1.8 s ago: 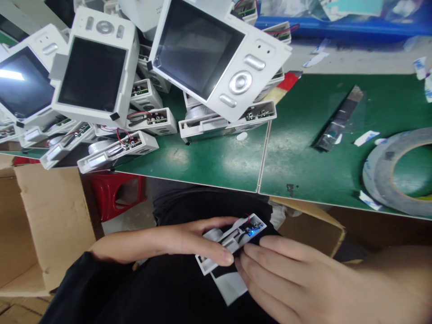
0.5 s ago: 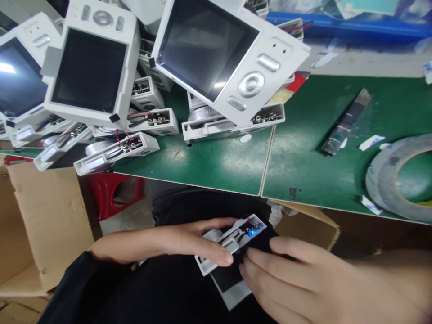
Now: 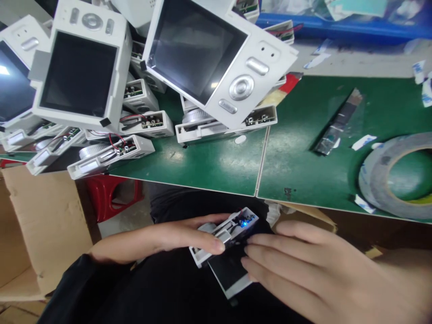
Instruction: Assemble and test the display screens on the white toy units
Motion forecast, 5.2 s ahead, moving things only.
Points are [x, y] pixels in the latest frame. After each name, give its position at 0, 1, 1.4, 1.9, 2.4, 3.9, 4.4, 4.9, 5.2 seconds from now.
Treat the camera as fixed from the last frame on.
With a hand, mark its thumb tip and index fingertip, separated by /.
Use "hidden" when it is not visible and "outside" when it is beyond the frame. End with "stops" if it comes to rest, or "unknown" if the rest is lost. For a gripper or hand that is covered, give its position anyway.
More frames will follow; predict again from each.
white toy camera body: [224, 236] [282, 172] [295, 160] stops
black display screen panel: [231, 272] hidden [385, 194] [387, 196] [388, 198] hidden [391, 116] [392, 116] [383, 118]
left hand: [228, 248]/[238, 221] [260, 142]/[289, 179] [208, 224]/[195, 155] unknown

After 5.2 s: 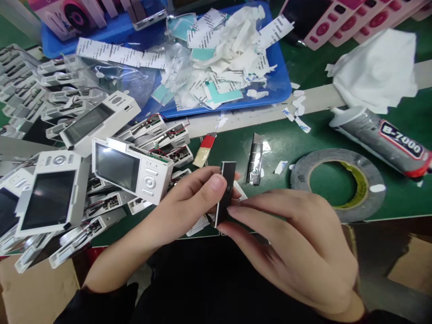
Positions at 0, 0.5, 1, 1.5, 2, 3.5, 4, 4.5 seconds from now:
black display screen panel: [225, 193] [225, 192] [227, 190] [229, 189] [227, 185] [220, 180] [203, 188] [209, 191]
left hand: [233, 168]/[250, 184] [234, 165]/[248, 182] [231, 166]/[248, 178] [228, 158]/[235, 172] [215, 161]/[234, 169] [270, 174]/[219, 146] [242, 185]/[201, 151] [249, 189]/[205, 151]
right hand: [226, 216]/[224, 216] [227, 215]/[227, 209] [244, 212]/[240, 214] [262, 206]/[264, 219] [272, 206]/[267, 221] outside/[422, 66] unknown

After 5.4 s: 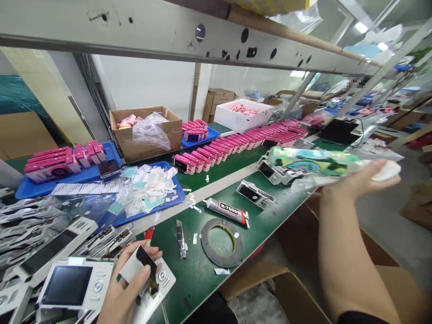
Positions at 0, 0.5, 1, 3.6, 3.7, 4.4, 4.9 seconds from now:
black display screen panel: [138, 267] [147, 264] [149, 259] [138, 273] stops
white wiping cloth: [385, 171] [322, 224] [324, 228] hidden [205, 315] outside [155, 317]
green plastic bottle: [314, 163] [398, 201] [396, 208] hidden hidden hidden hidden
left hand: [149, 255]/[142, 243] [160, 253]/[150, 241] [164, 249]/[154, 238] [149, 255]/[149, 249] [149, 254]/[149, 250] [150, 259]/[153, 253] [152, 259]/[153, 254]
right hand: [345, 144]/[358, 142] [323, 190]/[311, 185] [334, 203]/[330, 193] unknown

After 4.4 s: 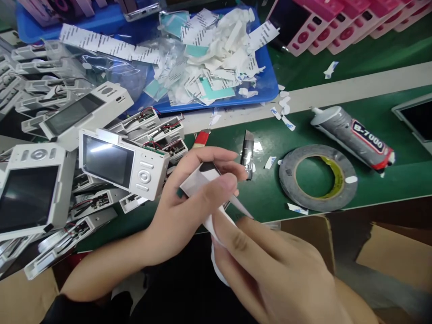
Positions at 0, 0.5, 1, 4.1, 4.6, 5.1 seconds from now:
white wiping cloth: [217, 248] [216, 231] hidden [225, 247] [226, 252] [226, 256]
left hand: [239, 173]/[238, 161] [234, 172]/[234, 162] [237, 176]/[239, 165] [244, 180]/[245, 169] [243, 183]/[248, 169] [244, 183]/[244, 168]

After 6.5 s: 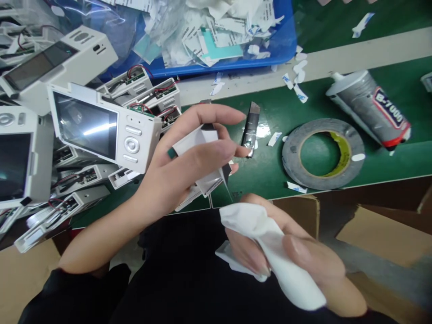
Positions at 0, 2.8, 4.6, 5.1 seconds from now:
white wiping cloth: [270, 248] [222, 213] hidden [266, 137]
left hand: [242, 134]/[247, 123] [257, 142]/[241, 125] [239, 134]/[244, 113] [235, 125]/[234, 116]
right hand: [278, 259]/[254, 247] [217, 206]/[199, 192] unknown

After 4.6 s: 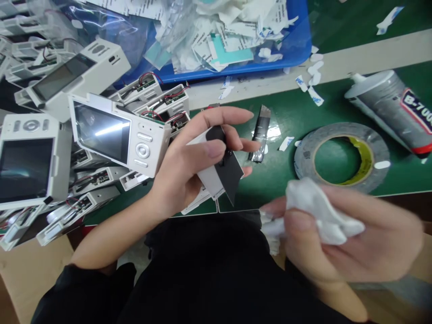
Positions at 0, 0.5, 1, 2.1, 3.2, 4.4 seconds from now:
black display screen panel: [215, 164] [211, 158] [225, 161] [218, 164] [225, 168] [231, 171]
left hand: [248, 146]/[254, 123] [245, 134]/[243, 124] [224, 84]/[252, 127] [254, 140]/[247, 139] [263, 136]/[245, 135] [280, 133]/[244, 134]

